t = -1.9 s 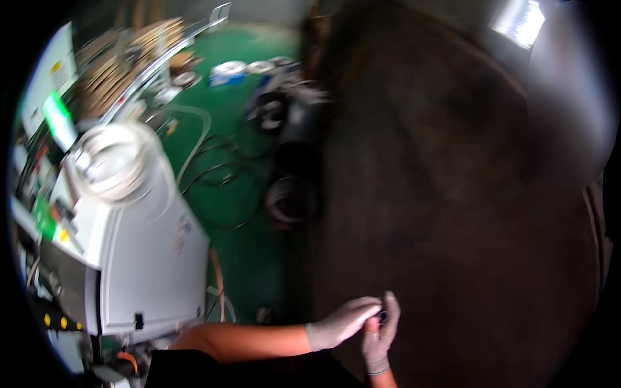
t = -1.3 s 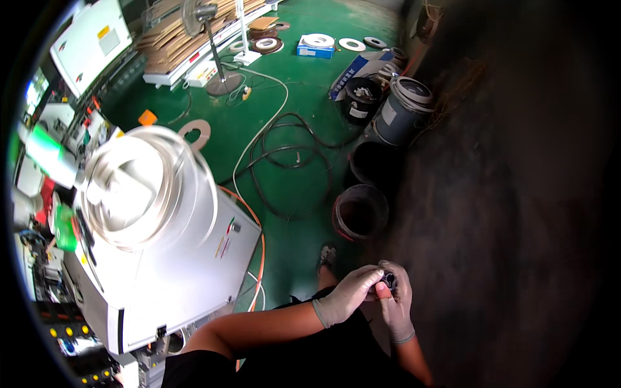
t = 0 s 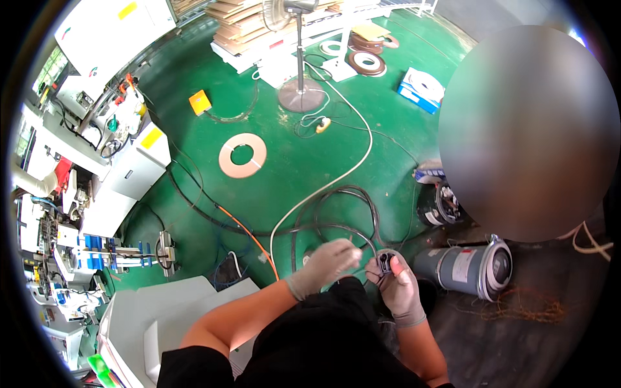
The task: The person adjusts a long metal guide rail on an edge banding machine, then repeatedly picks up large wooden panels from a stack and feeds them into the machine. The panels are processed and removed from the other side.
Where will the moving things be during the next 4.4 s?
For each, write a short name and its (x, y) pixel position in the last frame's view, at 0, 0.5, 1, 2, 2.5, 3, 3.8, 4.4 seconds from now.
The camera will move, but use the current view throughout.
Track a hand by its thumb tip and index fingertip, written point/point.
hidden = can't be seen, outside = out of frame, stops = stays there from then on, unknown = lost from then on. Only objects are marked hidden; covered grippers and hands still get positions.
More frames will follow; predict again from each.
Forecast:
small black handheld device: (385, 262) (310, 176) (307, 61) hidden hidden hidden outside outside
right hand: (398, 259)/(381, 257) (317, 161)/(306, 170) (313, 52)/(304, 57) (289, 97)/(295, 103) (249, 87)/(253, 93) (262, 27)/(265, 32) outside outside

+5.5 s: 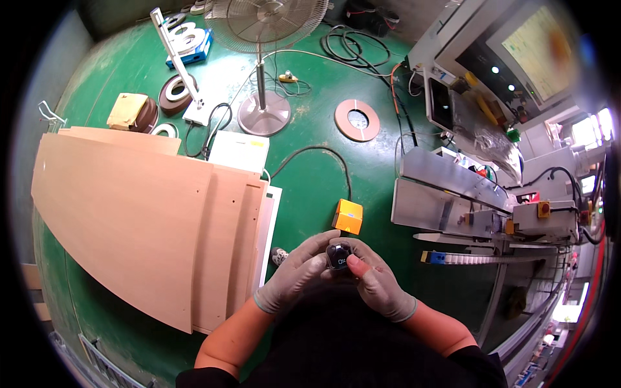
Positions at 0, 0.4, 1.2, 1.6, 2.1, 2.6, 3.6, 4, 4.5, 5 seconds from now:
small black handheld device: (339, 256) (404, 259) (465, 244) (455, 207) (417, 99) (425, 80) stops
left hand: (323, 259)/(336, 234) (396, 262)/(392, 239) (454, 257)/(458, 233) (449, 218)/(453, 196) (426, 111)/(418, 94) (396, 192)/(384, 172) (409, 187)/(399, 165) (405, 186)/(394, 164) stops
right hand: (353, 254)/(333, 246) (414, 262)/(397, 250) (471, 244)/(458, 239) (470, 243)/(468, 235) (464, 244)/(466, 243) (481, 241)/(479, 242) stops

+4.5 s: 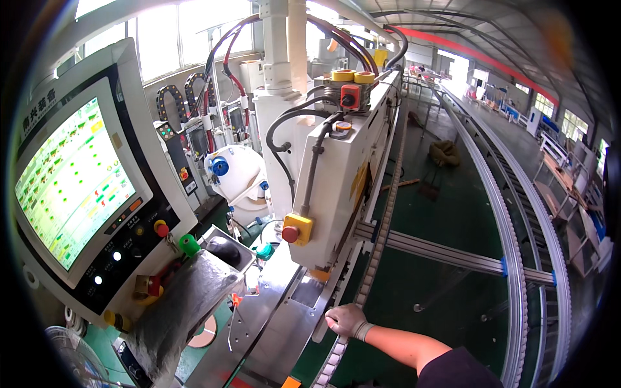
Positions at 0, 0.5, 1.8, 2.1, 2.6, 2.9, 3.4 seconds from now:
long aluminium roller rail with blue end cap: (501, 209) (501, 209) (501, 209) (501, 209) (554, 264) (552, 255) (392, 170)
long aluminium roller rail with blue and yellow end: (541, 210) (541, 210) (541, 210) (541, 210) (541, 210) (541, 210) (549, 253)
left hand: outside outside outside outside (503, 370)/(502, 358) (500, 368)/(500, 361) (561, 337)/(561, 325)
right hand: (329, 320)/(331, 319) (331, 320)/(332, 318) outside outside unknown

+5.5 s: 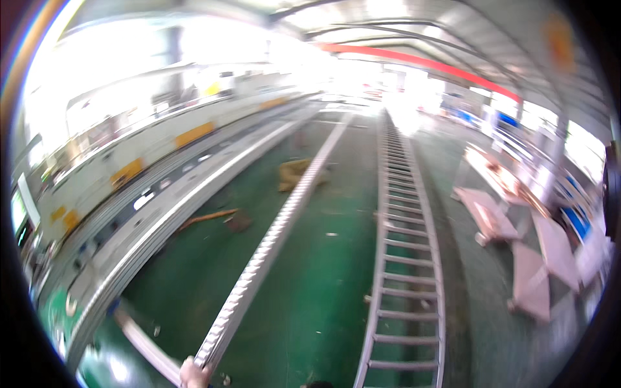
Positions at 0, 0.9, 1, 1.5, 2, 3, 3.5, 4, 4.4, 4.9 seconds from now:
long aluminium roller rail with blue and yellow end: (291, 209) (326, 178) (320, 178) (321, 185) (321, 185) outside outside outside outside (247, 332)
left hand: (214, 364)/(201, 364) (280, 262)/(266, 260) (275, 263)/(262, 262) (318, 332)/(307, 336) outside unknown
right hand: outside (379, 283)/(381, 287) (374, 287)/(378, 291) (348, 267)/(353, 269) (272, 364)/(263, 364) unknown

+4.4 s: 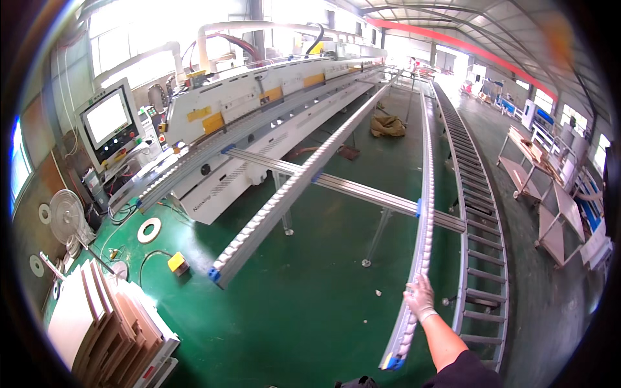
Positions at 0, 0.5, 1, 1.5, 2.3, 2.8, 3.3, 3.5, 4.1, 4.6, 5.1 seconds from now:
long aluminium roller rail with blue and yellow end: (428, 184) (436, 173) stops
left hand: outside (160, 376)/(160, 381) (95, 310)/(98, 311) (140, 236)/(139, 234) (155, 214)/(148, 213) (155, 212)/(148, 211) (154, 211)/(148, 210) (155, 212)/(149, 211) (161, 208)/(156, 207) (164, 203)/(157, 201) (165, 210)/(158, 206)
right hand: (406, 295)/(409, 287) (342, 334)/(348, 331) (264, 244)/(279, 244) (272, 252)/(282, 253) (272, 244)/(281, 245) (275, 246)/(285, 247) (276, 246)/(285, 247) (275, 245)/(285, 246) (275, 243)/(283, 244) (275, 242)/(284, 243) (272, 235)/(276, 240)

